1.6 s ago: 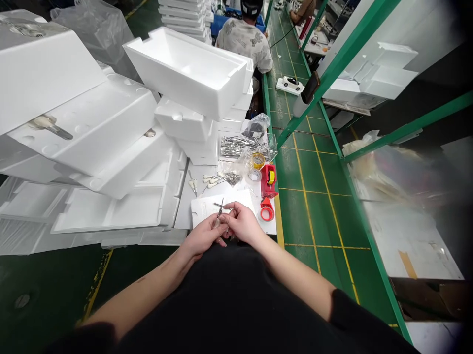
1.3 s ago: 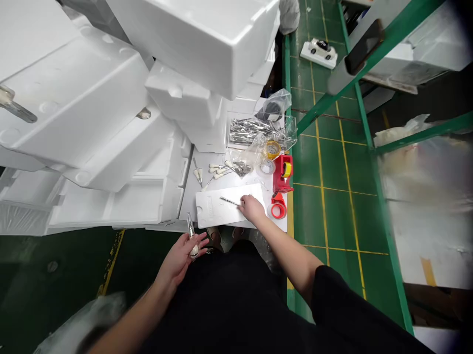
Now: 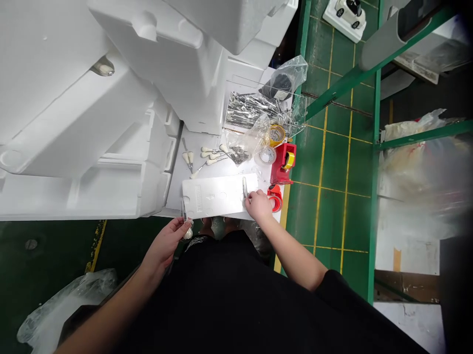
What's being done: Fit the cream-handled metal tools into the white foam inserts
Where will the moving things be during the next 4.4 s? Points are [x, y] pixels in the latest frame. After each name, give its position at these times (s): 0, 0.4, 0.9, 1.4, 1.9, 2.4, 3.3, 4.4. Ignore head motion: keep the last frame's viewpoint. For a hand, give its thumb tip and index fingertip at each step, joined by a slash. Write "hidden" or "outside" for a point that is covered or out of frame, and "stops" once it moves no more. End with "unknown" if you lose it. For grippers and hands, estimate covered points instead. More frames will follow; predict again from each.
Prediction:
cream-handled screwdriver: [187, 226] [194, 219] [241, 197] [247, 194] [251, 196] stops
left hand: [193, 221]/[192, 220] [200, 215]/[199, 211] [246, 198]/[240, 198] [253, 195]/[247, 192] [252, 191]/[249, 186] [247, 200]/[255, 188] [245, 206]/[258, 198] [244, 203]/[248, 197]
right hand: [247, 197]/[249, 196] [248, 197]/[249, 198] [248, 199]/[247, 199] [250, 201]/[253, 200] [250, 201]/[254, 201] [255, 203]/[259, 197] [290, 167]/[296, 162] [288, 190]/[294, 194]

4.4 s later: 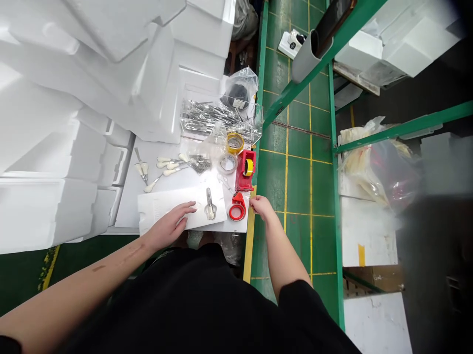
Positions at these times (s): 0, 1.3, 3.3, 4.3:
white foam insert: [182, 208] [182, 208] [42, 250] outside
white foam insert: [118, 22] [118, 22] [118, 22] [275, 96]
cream-handled screwdriver: [211, 208] [211, 208] [141, 200] outside
metal tweezers: [209, 198] [209, 198] [115, 169] outside
left hand: [189, 218]/[197, 211] [199, 200]/[204, 189] unknown
right hand: [247, 199]/[252, 202] [212, 206]/[215, 206] outside [386, 170]/[315, 161]

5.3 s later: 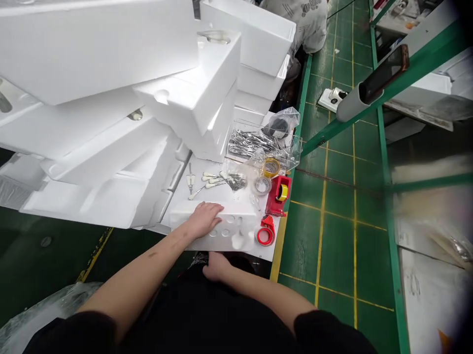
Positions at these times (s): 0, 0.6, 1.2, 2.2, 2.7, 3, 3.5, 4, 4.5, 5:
cream-handled screwdriver: [194, 195] [202, 187] [202, 184] [177, 215] [184, 218] [188, 220] [194, 222] [179, 230] [197, 222] [190, 225]
metal tweezers: hidden hidden hidden hidden hidden [259, 125] [242, 215] [251, 200] [247, 216] [240, 220]
metal tweezers: hidden hidden hidden hidden hidden hidden [242, 219] [250, 201] [258, 200] [258, 200]
left hand: [220, 219]/[224, 209] [200, 192]/[199, 191] [203, 180]/[203, 184] [183, 213]/[180, 221] unknown

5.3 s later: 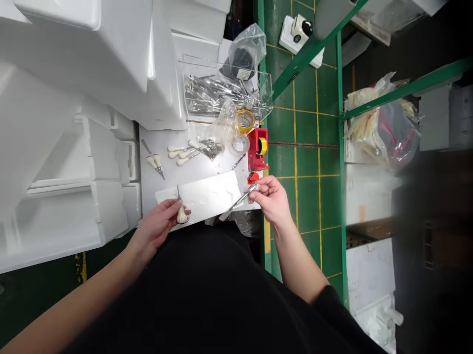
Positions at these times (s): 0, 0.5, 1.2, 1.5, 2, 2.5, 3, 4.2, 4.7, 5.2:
cream-handled screwdriver: [181, 210] [174, 212] [168, 209] [172, 212] [217, 201] [238, 206] [250, 205] [237, 198] [232, 195] [228, 193]
metal tweezers: [241, 200] [231, 191] [224, 185] [226, 186] [226, 189] [229, 185] [228, 185] hidden [226, 186] [223, 184]
left hand: [182, 202]/[183, 202] [173, 203]/[174, 203] [171, 199]/[172, 200] [173, 203]/[173, 205] [219, 198]/[215, 193] [240, 203]/[237, 198] [230, 200]/[230, 200] unknown

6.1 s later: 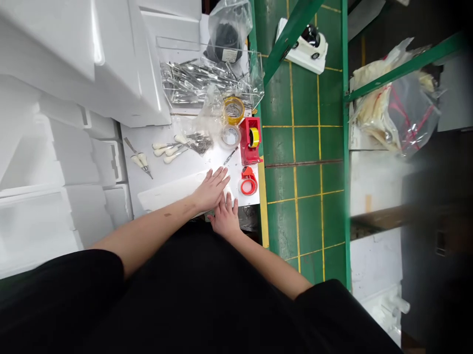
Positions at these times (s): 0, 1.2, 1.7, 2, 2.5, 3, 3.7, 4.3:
left hand: [220, 192]/[228, 179] [229, 187]/[235, 178] [222, 183]/[225, 175] [232, 207]/[247, 209] [211, 220]/[213, 212] [203, 183]/[204, 180] unknown
right hand: [207, 216]/[215, 197] [255, 177]/[255, 177] [264, 176]/[269, 179] [246, 236]/[250, 234] [216, 239]/[220, 235] [213, 189]/[217, 191] [222, 199]/[224, 196] [218, 192]/[218, 179]

